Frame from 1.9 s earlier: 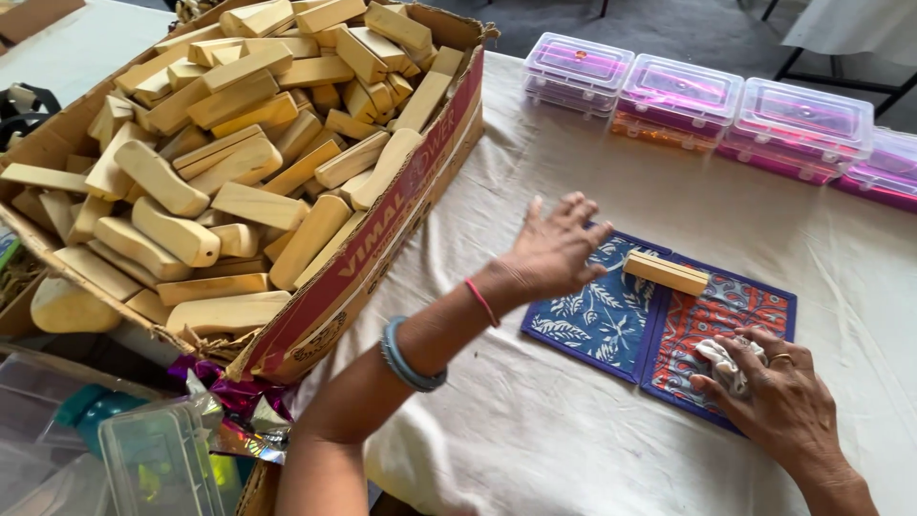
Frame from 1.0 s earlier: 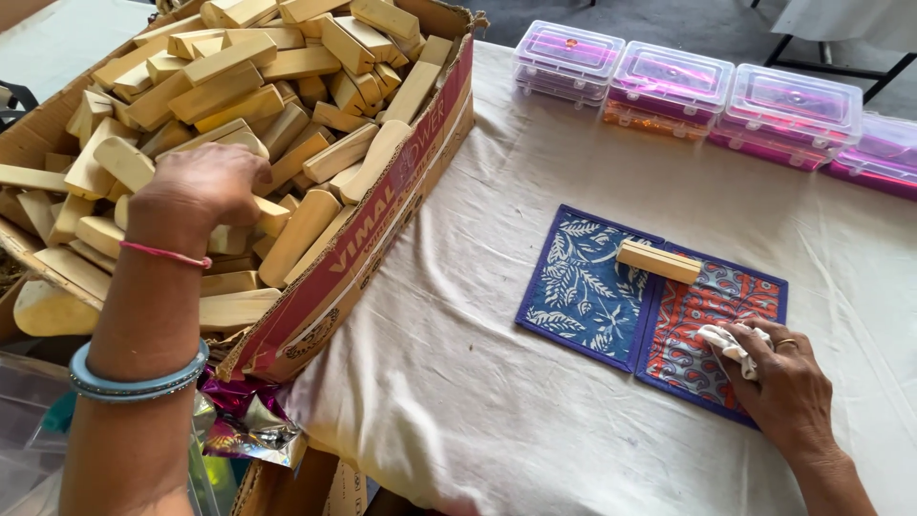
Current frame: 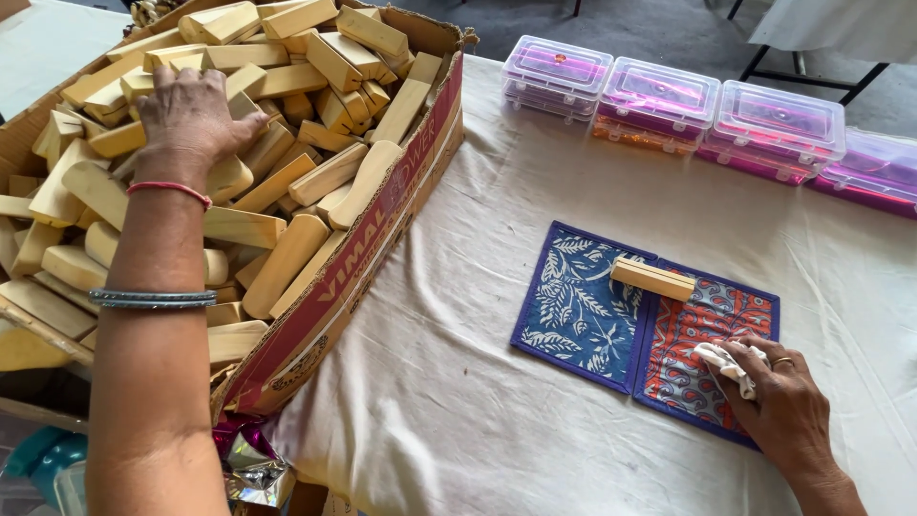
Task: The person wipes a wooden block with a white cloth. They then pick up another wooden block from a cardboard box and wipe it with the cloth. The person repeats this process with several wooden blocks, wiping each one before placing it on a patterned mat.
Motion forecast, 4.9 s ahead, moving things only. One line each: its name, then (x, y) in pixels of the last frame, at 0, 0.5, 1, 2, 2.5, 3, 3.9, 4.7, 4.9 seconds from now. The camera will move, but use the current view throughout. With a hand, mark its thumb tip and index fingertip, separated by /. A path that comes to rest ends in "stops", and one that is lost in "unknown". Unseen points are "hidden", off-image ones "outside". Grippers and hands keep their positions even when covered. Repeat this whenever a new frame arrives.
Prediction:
white cloth: (728, 365) (725, 363) (721, 361) (728, 371) (730, 362) (727, 362) (728, 356) (634, 319) (630, 307)
rounded wooden block: hidden hidden hidden hidden hidden (344, 226) (638, 329) (628, 336) (627, 333)
left hand: (263, 118)/(211, 75) (289, 131)/(259, 85) (219, 62)/(205, 34) (189, 138)/(165, 121) (200, 292)/(202, 238) (391, 261)/(360, 185) (626, 294)/(643, 279) (657, 381)/(624, 268) (651, 376)/(617, 263)
right hand: (720, 381)/(725, 340) (722, 379)/(726, 343) (720, 377)/(719, 340) (722, 386)/(726, 346) (713, 378)/(729, 343) (708, 367)/(724, 345) (712, 360)/(726, 338) (625, 318)/(623, 289) (620, 308)/(620, 279)

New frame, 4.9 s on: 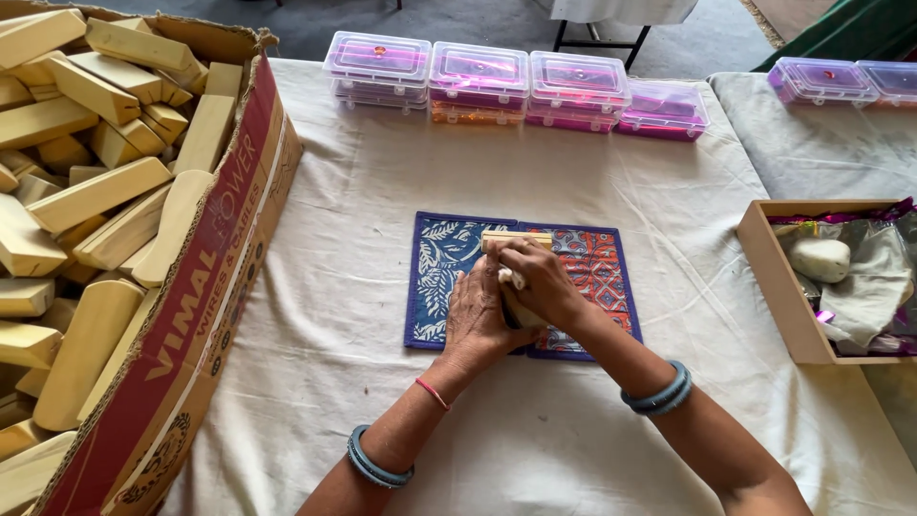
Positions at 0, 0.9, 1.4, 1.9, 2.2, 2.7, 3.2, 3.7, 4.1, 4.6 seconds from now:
white cloth: (510, 278) (539, 306) (545, 246) (611, 240) (518, 304) (502, 270) (510, 275) (541, 311) (533, 308) (557, 315)
grooved wooden block: (516, 239) (516, 239) (514, 235) (586, 222) stops
rounded wooden block: (513, 302) (513, 293) (516, 295) (514, 292) (504, 281) (506, 294) (510, 294) (509, 282) (508, 277) (514, 272)
left hand: (542, 335)/(487, 241) (542, 338)/(491, 241) (545, 341)/(496, 245) (542, 333)/(486, 238) (534, 328)/(474, 232) (538, 327)/(473, 231) (539, 326)/(478, 232) (538, 326)/(481, 233) (526, 304)/(483, 239) (492, 262)/(504, 251)
right hand: (502, 281)/(495, 255) (541, 310)/(538, 279) (539, 257)/(546, 230) (604, 252)/(616, 227) (521, 309)/(511, 279) (499, 278)/(494, 247) (511, 281)/(507, 256) (545, 323)/(539, 291) (522, 322)/(530, 282) (541, 302)/(540, 292)

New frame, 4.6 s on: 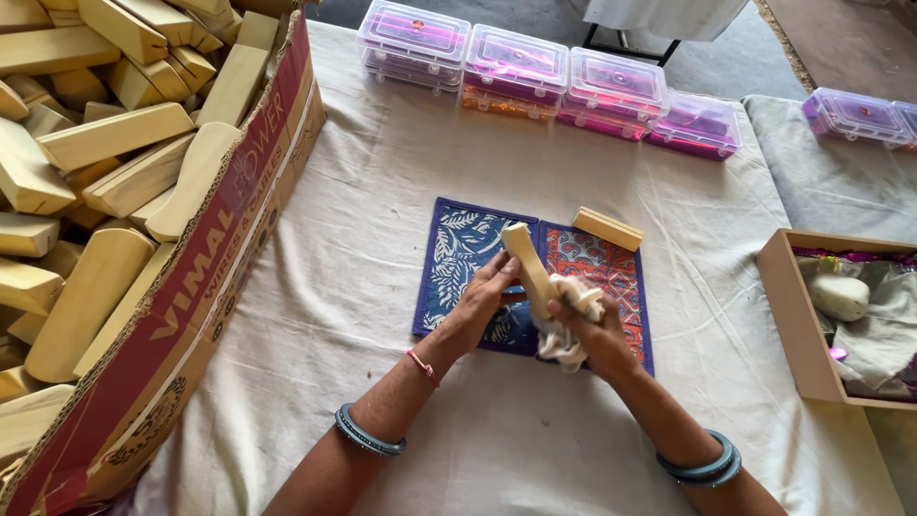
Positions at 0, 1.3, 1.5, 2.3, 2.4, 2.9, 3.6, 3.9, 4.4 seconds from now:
white cloth: (569, 318) (541, 269) (517, 302) (538, 275) (513, 294) (533, 292) (534, 289) (499, 330) (497, 345)
rounded wooden block: (530, 269) (512, 282) (515, 270) (509, 281) (513, 269) (507, 285) (508, 284) (514, 274) (515, 276)
left hand: (511, 256)/(522, 247) (505, 259)/(528, 256) (501, 256)/(524, 253) (495, 247)/(526, 236) (483, 243)/(520, 232) (494, 248)/(529, 242) (485, 247)/(526, 246) stops
right hand: (555, 303)/(554, 293) (530, 284)/(536, 249) (519, 308)/(518, 272) (528, 286)/(535, 248) (516, 308)/(514, 268) (521, 302)/(528, 265) (532, 300)/(537, 262) (494, 345)/(491, 302) (486, 358)/(484, 322)

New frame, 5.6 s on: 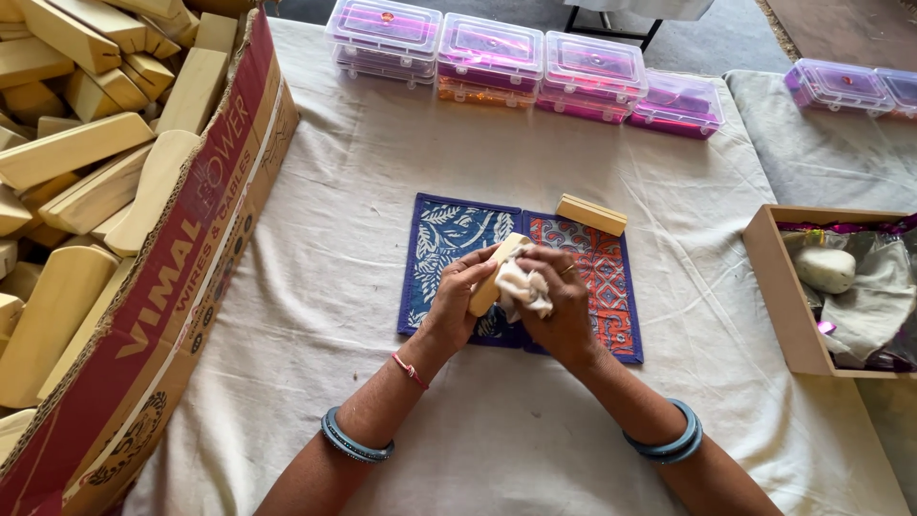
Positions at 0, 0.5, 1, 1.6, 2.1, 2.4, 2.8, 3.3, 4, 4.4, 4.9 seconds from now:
white cloth: (524, 287) (489, 329) (506, 306) (501, 313) (499, 316) (504, 313) (548, 276) (495, 327) (497, 318) (498, 338) (510, 314)
left hand: (492, 261)/(507, 246) (491, 260)/(504, 243) (486, 257)/(502, 242) (493, 258)/(506, 244) (489, 259)/(506, 243) (490, 270)/(502, 238) (486, 256)/(508, 244) (470, 244)/(510, 242) (470, 245)/(507, 242) (494, 261)/(500, 239) (492, 258)/(508, 242)
right hand: (513, 291)/(518, 263) (497, 337)/(485, 308) (502, 317)/(504, 286) (504, 318)/(502, 290) (503, 321)/(501, 292) (502, 315)/(506, 290) (537, 275)/(548, 258) (495, 332)/(491, 300) (494, 325)/(497, 293) (487, 348)/(488, 318) (499, 317)/(506, 289)

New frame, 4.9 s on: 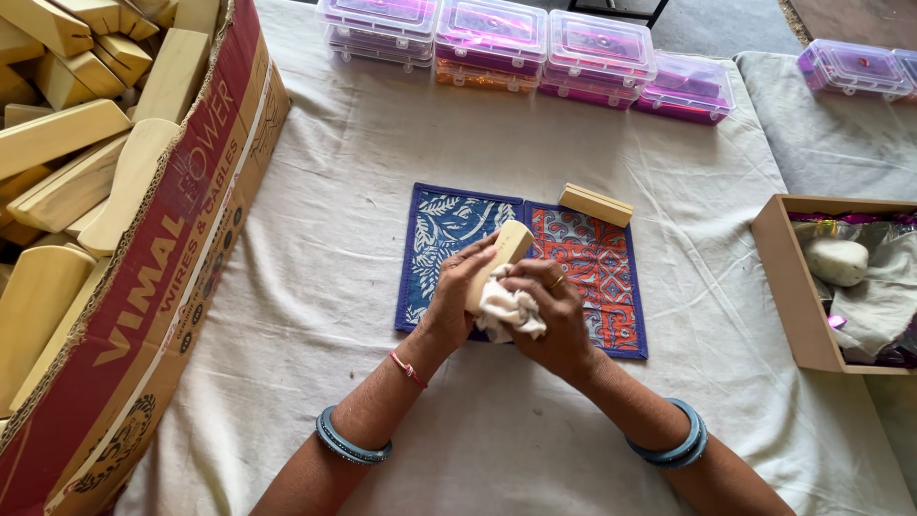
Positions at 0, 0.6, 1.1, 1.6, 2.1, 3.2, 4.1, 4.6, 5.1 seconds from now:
white cloth: (509, 307) (502, 309) (496, 312) (491, 313) (507, 303) (513, 306) (553, 280) (522, 290) (507, 310)
rounded wooden block: (499, 264) (502, 253) (501, 253) (501, 255) (507, 255) (518, 252) (505, 297) (509, 261) (503, 252)
left hand: (490, 249)/(507, 232) (496, 257)/(506, 226) (491, 250)/(507, 227) (493, 253)/(508, 230) (491, 258)/(510, 236) (496, 261)/(511, 227) (518, 277)/(531, 264) (499, 258)/(512, 236) (489, 250)/(501, 221)
right hand: (498, 310)/(505, 281) (501, 314)/(501, 284) (496, 316)/(493, 284) (486, 319)/(488, 288) (504, 307)/(508, 282) (508, 307)/(511, 280) (560, 244)/(547, 241) (539, 270)/(535, 256) (506, 293)/(505, 297)

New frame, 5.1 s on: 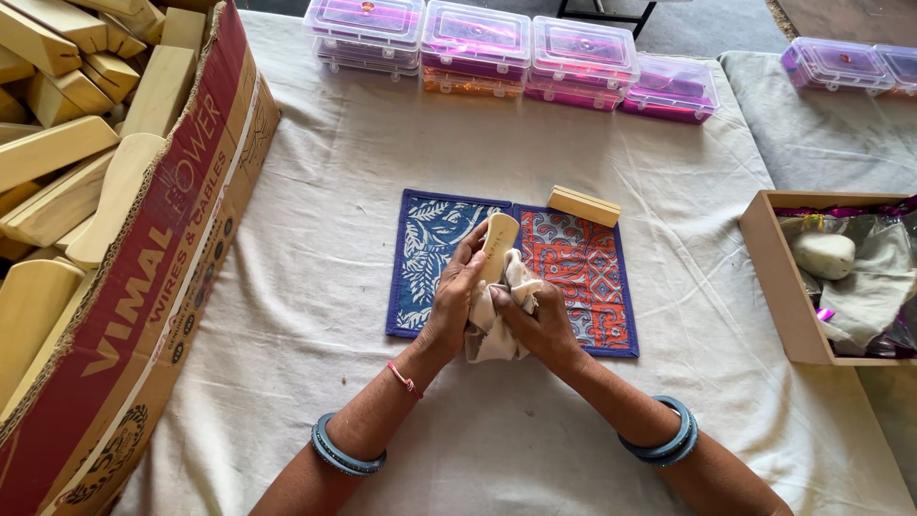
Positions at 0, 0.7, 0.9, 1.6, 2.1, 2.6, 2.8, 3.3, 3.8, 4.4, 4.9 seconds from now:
white cloth: (500, 311) (494, 315) (493, 315) (487, 316) (499, 309) (540, 291) (545, 275) (526, 279) (544, 261) (510, 298) (505, 297)
rounded wooden block: (493, 254) (483, 254) (484, 254) (464, 252) (476, 251) (485, 271) (486, 265) (483, 259) (512, 251) (505, 247) (501, 247)
left hand: (479, 252)/(490, 223) (471, 250)/(487, 236) (473, 250)/(488, 236) (464, 248)/(473, 238) (472, 251)/(446, 215) (465, 241)/(467, 246) (466, 242)/(466, 245) (454, 240)/(459, 244) (501, 261)/(509, 239) (489, 257)/(497, 236) (491, 267)/(492, 234)
right hand: (498, 294)/(497, 298) (489, 296)/(494, 293) (488, 296)/(494, 293) (481, 308)/(493, 294) (486, 294)/(494, 270) (527, 274)/(526, 261) (537, 258)/(540, 255) (512, 275)/(533, 247) (533, 263)/(547, 235) (499, 302)/(506, 280) (494, 304)/(503, 280)

